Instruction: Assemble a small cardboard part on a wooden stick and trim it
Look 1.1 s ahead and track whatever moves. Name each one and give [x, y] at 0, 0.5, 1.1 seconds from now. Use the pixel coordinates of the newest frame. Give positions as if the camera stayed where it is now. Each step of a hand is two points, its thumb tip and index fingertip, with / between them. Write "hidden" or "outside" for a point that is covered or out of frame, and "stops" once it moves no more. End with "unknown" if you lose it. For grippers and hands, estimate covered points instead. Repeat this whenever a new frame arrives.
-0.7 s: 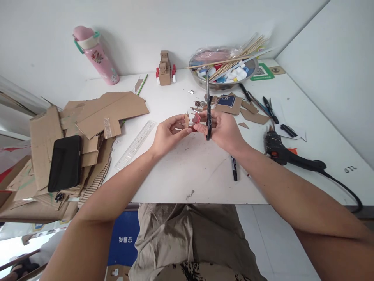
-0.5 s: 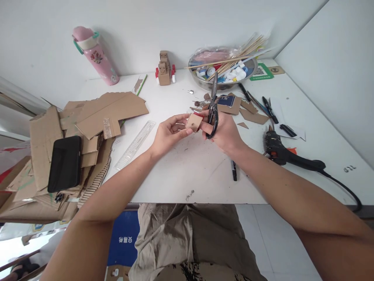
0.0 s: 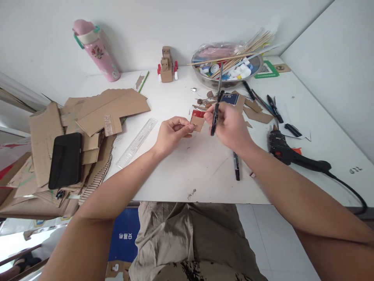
black-handled scissors: [218, 100] [197, 120] [197, 120]
small cardboard piece with red patch: [198, 120] [179, 108] [179, 110]
left hand: [199, 125]/[186, 128] [178, 113]/[174, 117] [179, 115]/[174, 120]
right hand: [195, 114]/[207, 116] [194, 129]/[203, 122] [198, 128]/[204, 125]

